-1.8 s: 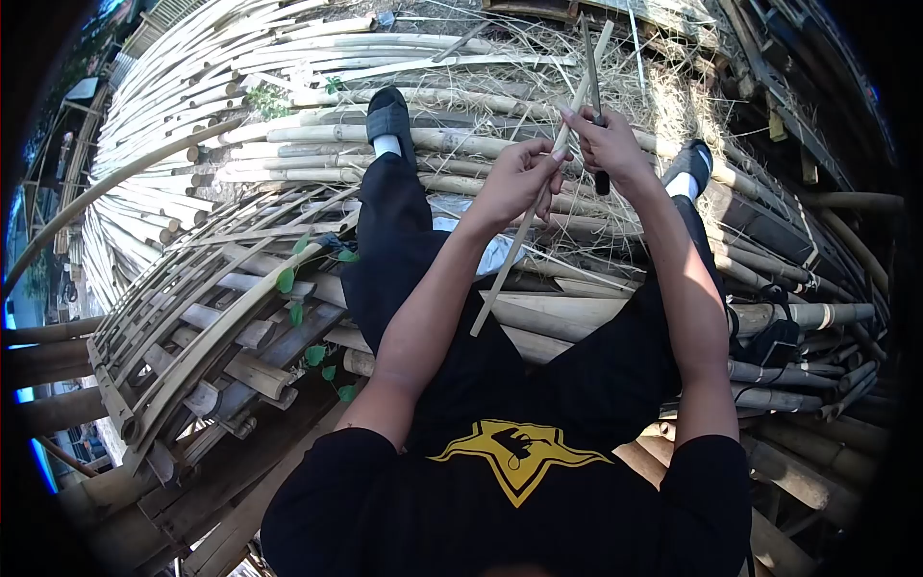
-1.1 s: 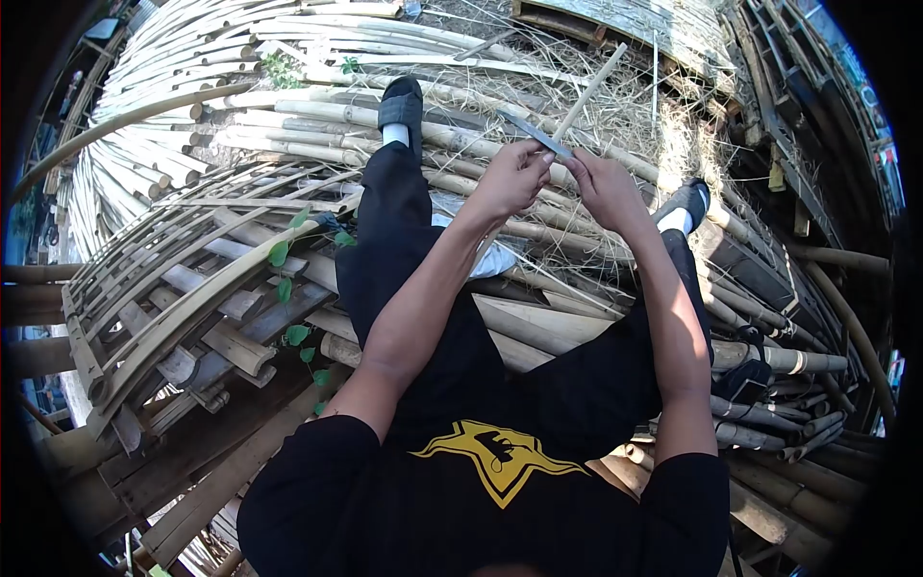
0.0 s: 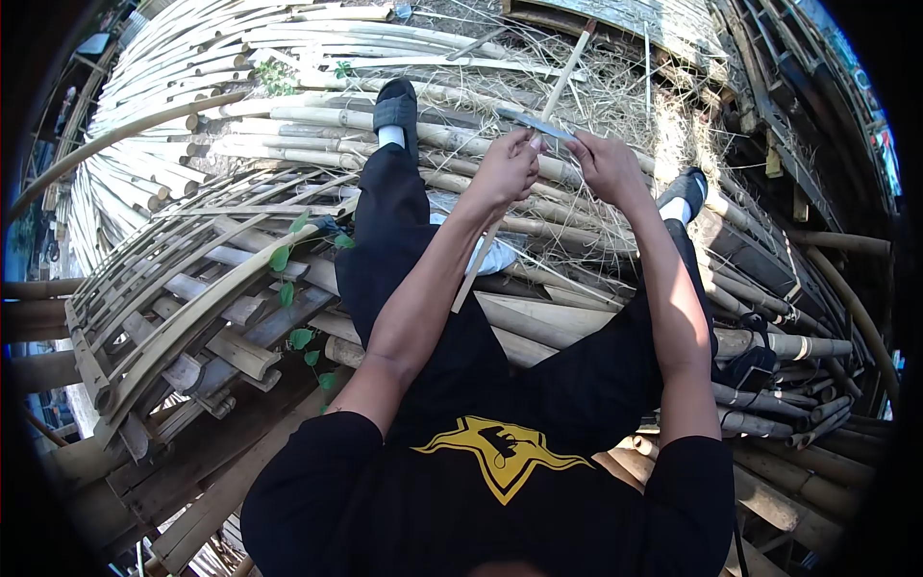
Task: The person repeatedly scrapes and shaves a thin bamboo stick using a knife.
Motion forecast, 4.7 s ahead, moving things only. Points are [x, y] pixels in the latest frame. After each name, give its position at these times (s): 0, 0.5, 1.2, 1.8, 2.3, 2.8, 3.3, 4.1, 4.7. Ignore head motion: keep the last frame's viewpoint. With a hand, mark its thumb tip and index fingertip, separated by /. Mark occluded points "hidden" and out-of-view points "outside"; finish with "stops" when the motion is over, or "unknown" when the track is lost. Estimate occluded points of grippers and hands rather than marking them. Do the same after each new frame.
thin bamboo stick: [525, 159] [545, 200] [552, 220] [510, 197] [512, 199] [501, 208] [478, 124] [514, 114] [539, 142]
knife with black handle: [560, 134] [616, 112] [613, 133] [564, 149] [564, 158] [633, 110] [580, 133] [603, 134] [652, 96]
left hand: [540, 141]/[546, 152] [563, 171]/[567, 182] [584, 171]/[584, 182] [548, 144]/[550, 154] [547, 158]/[547, 166] [539, 152]/[549, 154] [457, 85]/[458, 82] [503, 104]/[471, 81] [532, 157]/[517, 159]
right hand: [575, 135]/[585, 147] [603, 107]/[594, 127] [589, 125]/[588, 146] [573, 158]/[580, 171] [567, 165]/[575, 176] [636, 117]/[641, 134] [558, 141]/[566, 157] [588, 142]/[619, 164] [637, 109]/[650, 113]

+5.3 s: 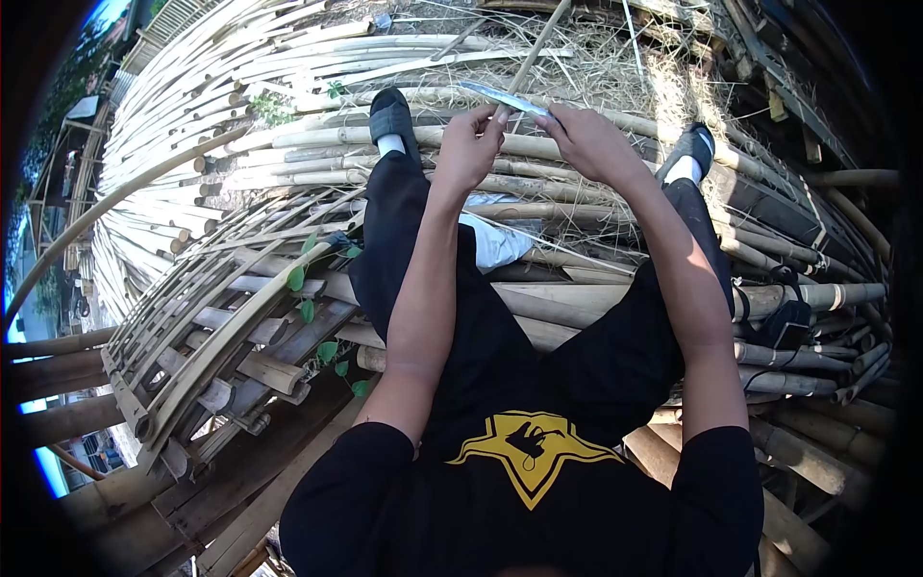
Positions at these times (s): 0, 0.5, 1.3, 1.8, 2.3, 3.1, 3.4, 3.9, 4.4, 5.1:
thin bamboo stick: [505, 104] [508, 109] [516, 116] [522, 114] [499, 135] [496, 123] [493, 132] [494, 120] [525, 122] [518, 116]
knife with black handle: [531, 108] [535, 108] [538, 112] [570, 88] [544, 110] [540, 99] [536, 95] [595, 70] [567, 81] [564, 79]
left hand: [510, 115]/[516, 126] [508, 120]/[509, 122] [516, 122]/[522, 127] [517, 136]/[521, 133] [510, 105]/[520, 120] [496, 98]/[509, 116] [492, 97]/[510, 114] [520, 128]/[502, 131] [529, 117]/[538, 126] [521, 117]/[533, 124]
right hand: [540, 118]/[559, 126] [551, 104]/[566, 117] [545, 118]/[559, 125] [576, 93]/[593, 105] [544, 116]/[564, 123] [543, 108]/[563, 123] [544, 106]/[563, 114] [583, 76]/[593, 106] [547, 87]/[554, 107] [557, 90]/[577, 102]

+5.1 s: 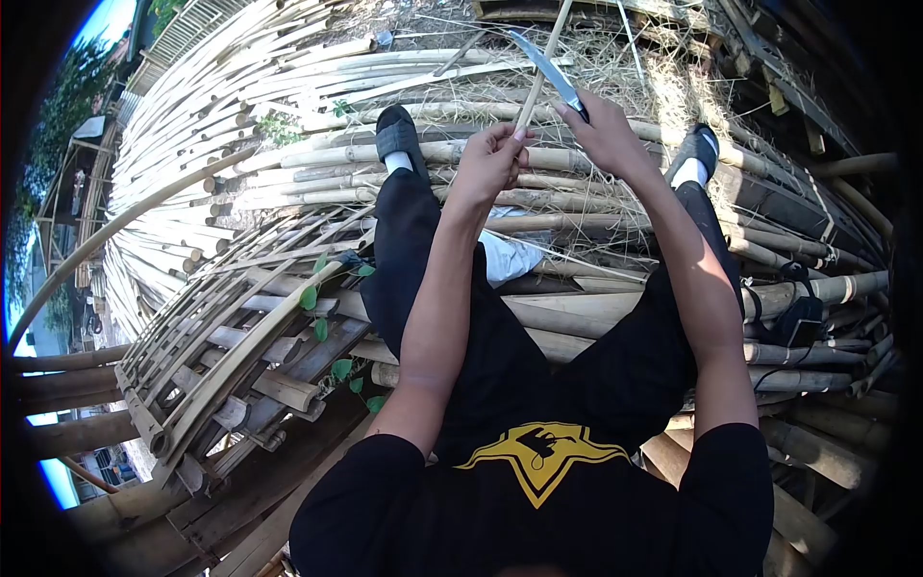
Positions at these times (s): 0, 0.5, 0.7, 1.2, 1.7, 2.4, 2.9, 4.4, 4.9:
thin bamboo stick: [521, 130] [509, 129] [512, 126] [497, 128] [509, 130] [502, 141] [572, 156] [506, 168] [512, 165]
knife with black handle: [564, 89] [528, 120] [533, 120] [629, 45] [544, 114] [667, 53] [632, 79] [655, 51] [540, 134]
left hand: [523, 130]/[535, 137] [512, 122]/[524, 132] [514, 122]/[523, 135] [500, 132]/[513, 141] [509, 135]/[514, 132] [507, 146]/[512, 146] [570, 173]/[575, 178] [521, 147]/[532, 150] [529, 137]/[532, 147]
right hand: [557, 101]/[578, 112] [541, 130]/[557, 134] [546, 125]/[565, 129] [634, 59]/[641, 86] [552, 124]/[569, 130] [664, 58]/[670, 79] [607, 74]/[611, 96] [657, 63]/[663, 87] [550, 140]/[568, 149]

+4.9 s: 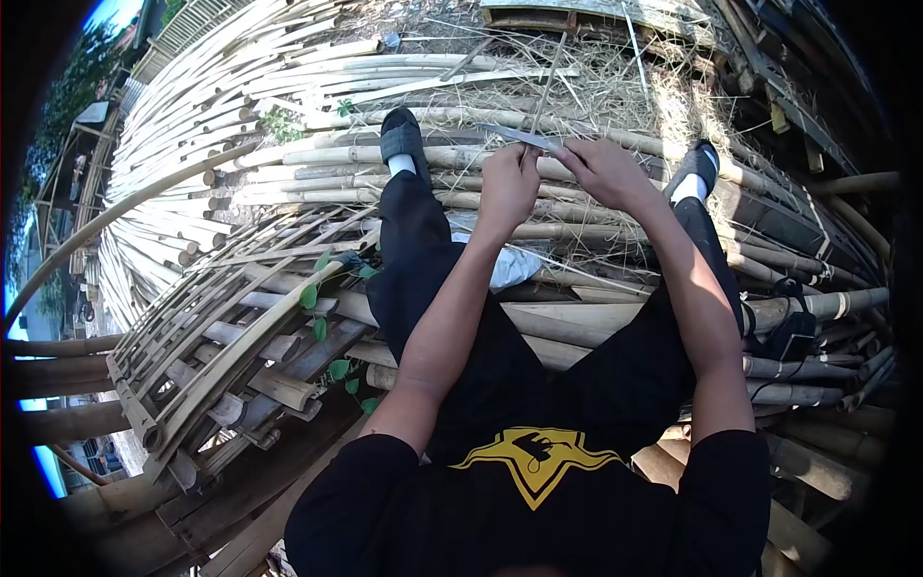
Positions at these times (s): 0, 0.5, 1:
knife with black handle: [548, 144] [605, 93] [555, 136]
right hand: [558, 150]/[574, 161] [608, 102]/[620, 120] [563, 140]/[579, 151]

